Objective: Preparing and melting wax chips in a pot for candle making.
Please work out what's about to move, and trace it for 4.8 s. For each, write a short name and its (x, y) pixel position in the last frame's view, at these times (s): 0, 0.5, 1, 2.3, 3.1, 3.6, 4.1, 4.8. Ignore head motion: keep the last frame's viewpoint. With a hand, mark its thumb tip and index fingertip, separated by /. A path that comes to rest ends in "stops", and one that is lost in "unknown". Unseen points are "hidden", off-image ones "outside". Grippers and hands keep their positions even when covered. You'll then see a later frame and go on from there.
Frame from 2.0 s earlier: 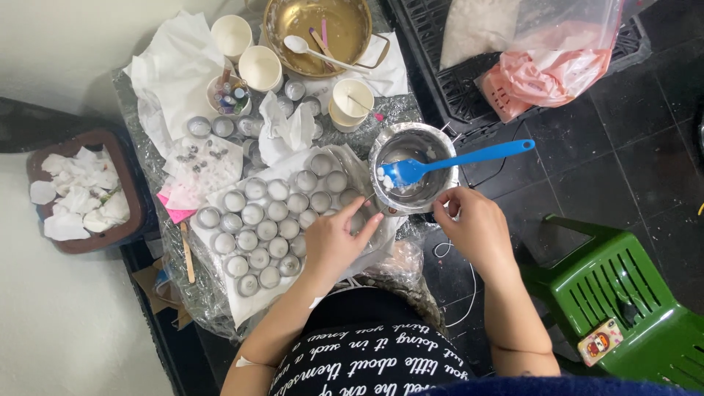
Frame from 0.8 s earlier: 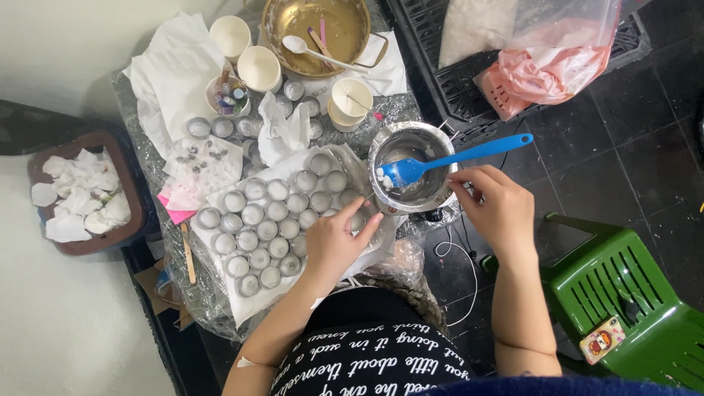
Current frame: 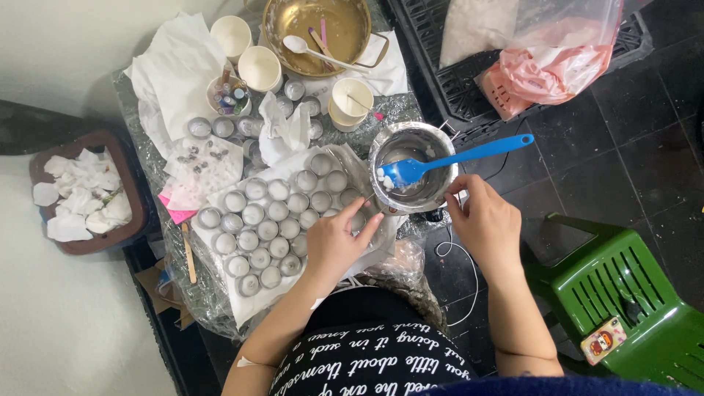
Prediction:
right hand: (445, 198)/(455, 192) (447, 194)/(462, 178) (446, 194)/(459, 181) (444, 197)/(457, 185) (449, 180)/(456, 168) (443, 192)/(457, 168) (445, 192)/(462, 171) (448, 184)/(468, 173)

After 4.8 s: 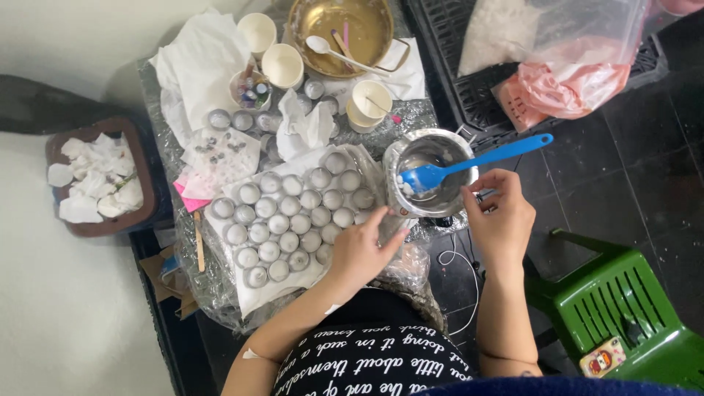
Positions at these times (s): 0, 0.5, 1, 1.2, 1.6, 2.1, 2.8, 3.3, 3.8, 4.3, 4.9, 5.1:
thin metal scraping tool: hidden hidden hidden hidden hidden hidden (228, 241) (515, 200) (492, 175) (493, 186) (484, 208) (482, 210)
left hand: (404, 229)/(389, 210) (411, 252)/(393, 210) (322, 235)/(312, 217) (283, 232)/(276, 223) (219, 231)/(214, 232) (220, 233)/(210, 233) (219, 231)/(197, 224) (400, 245)/(380, 212) (405, 238)/(391, 212) (406, 229)/(395, 204) stops
right hand: (463, 190)/(483, 181) (443, 190)/(453, 180) (454, 184)/(465, 173) (451, 185)/(462, 176) (421, 188)/(429, 178) (257, 283)/(246, 269) (262, 260)/(250, 240) (512, 210)/(510, 212) (499, 177)/(500, 173) (502, 191)/(504, 189) (483, 214)/(483, 210) (486, 216)/(484, 210)

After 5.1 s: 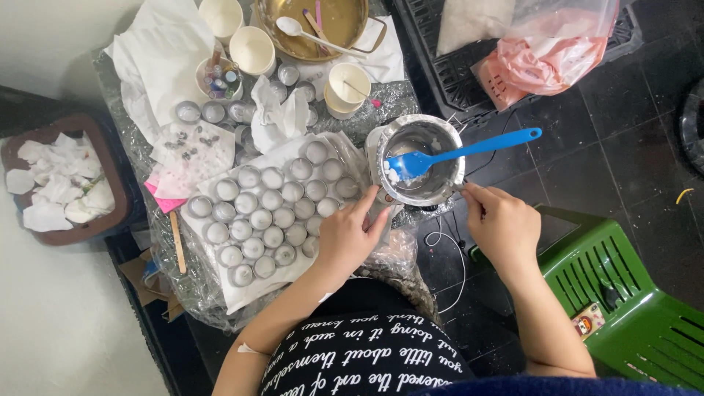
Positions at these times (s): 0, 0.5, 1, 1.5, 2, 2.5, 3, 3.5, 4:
thin metal scraping tool: (463, 188) (468, 183) (464, 194) (461, 197) (461, 198) (454, 204) stops
right hand: (466, 194)/(465, 189) (473, 190)/(474, 186) (469, 197)/(470, 194) (464, 199)/(467, 194) (466, 201)/(467, 197) (461, 208)/(463, 201) (457, 210)/(458, 202) (458, 207)/(455, 204) (456, 210)/(466, 200)

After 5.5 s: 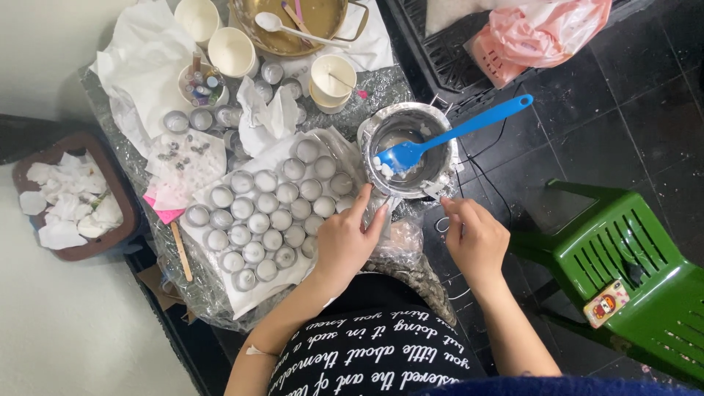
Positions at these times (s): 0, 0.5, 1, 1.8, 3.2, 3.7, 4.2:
thin metal scraping tool: (439, 198) (439, 191) (437, 196) (441, 180) (440, 179) (455, 150) (454, 137)
right hand: (454, 210)/(446, 207) (454, 201)/(448, 200) (455, 208)/(448, 208) (455, 189)/(453, 192) (464, 188)/(446, 174) (472, 154)/(466, 154) (476, 140)/(466, 138)

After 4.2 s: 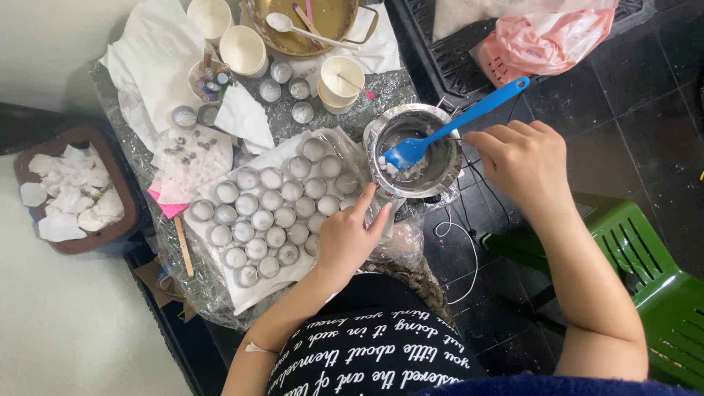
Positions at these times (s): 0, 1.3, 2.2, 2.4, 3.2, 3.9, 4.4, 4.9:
thin metal scraping tool: (458, 139) (445, 178) (443, 172) (447, 171) (462, 163) (453, 165) (424, 174) (347, 207)
left hand: (388, 208)/(373, 184) (389, 205)/(375, 182) (389, 209)/(372, 185) (388, 210)/(372, 186) (387, 210)/(372, 187) (386, 214)/(372, 187) (393, 236)/(361, 181) (350, 229)/(341, 223)
right hand: (480, 142)/(470, 140) (453, 178)/(449, 176) (438, 171)/(449, 174) (436, 175)/(454, 173) (473, 166)/(461, 153) (466, 168)/(471, 161) (433, 186)/(421, 166) (358, 200)/(364, 177)

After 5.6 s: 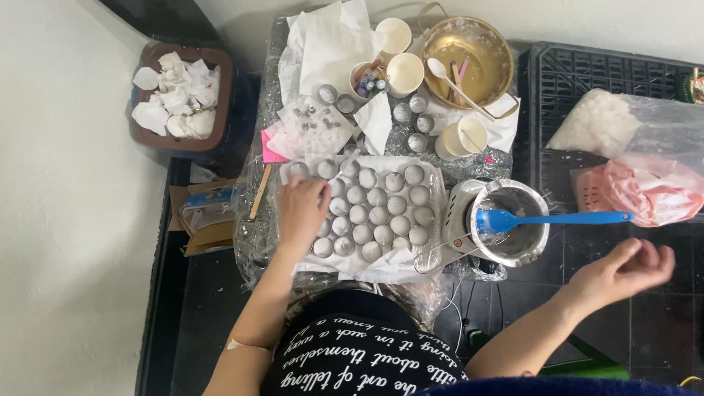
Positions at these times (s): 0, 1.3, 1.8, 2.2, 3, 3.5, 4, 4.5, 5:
blue silicone spatula: (549, 219) (540, 267) (514, 257) (548, 263) (546, 245) (550, 249) (541, 257) (546, 243) (541, 253)
thin metal scraping tool: (342, 167) (320, 133) stops
left hand: (332, 191)/(327, 193) (444, 276)/(431, 238) (434, 259)/(437, 230) (436, 251)/(436, 224) (438, 254)/(439, 228) (440, 251)/(440, 225) (439, 249)/(440, 224) stops
right hand: (639, 253)/(676, 256) (577, 293)/(570, 291) (549, 286)/(531, 270) (570, 298)/(555, 281) (563, 274)/(554, 262) (554, 270)/(555, 267) (545, 271)/(556, 270) (539, 260)/(548, 252) (552, 244)/(556, 250)

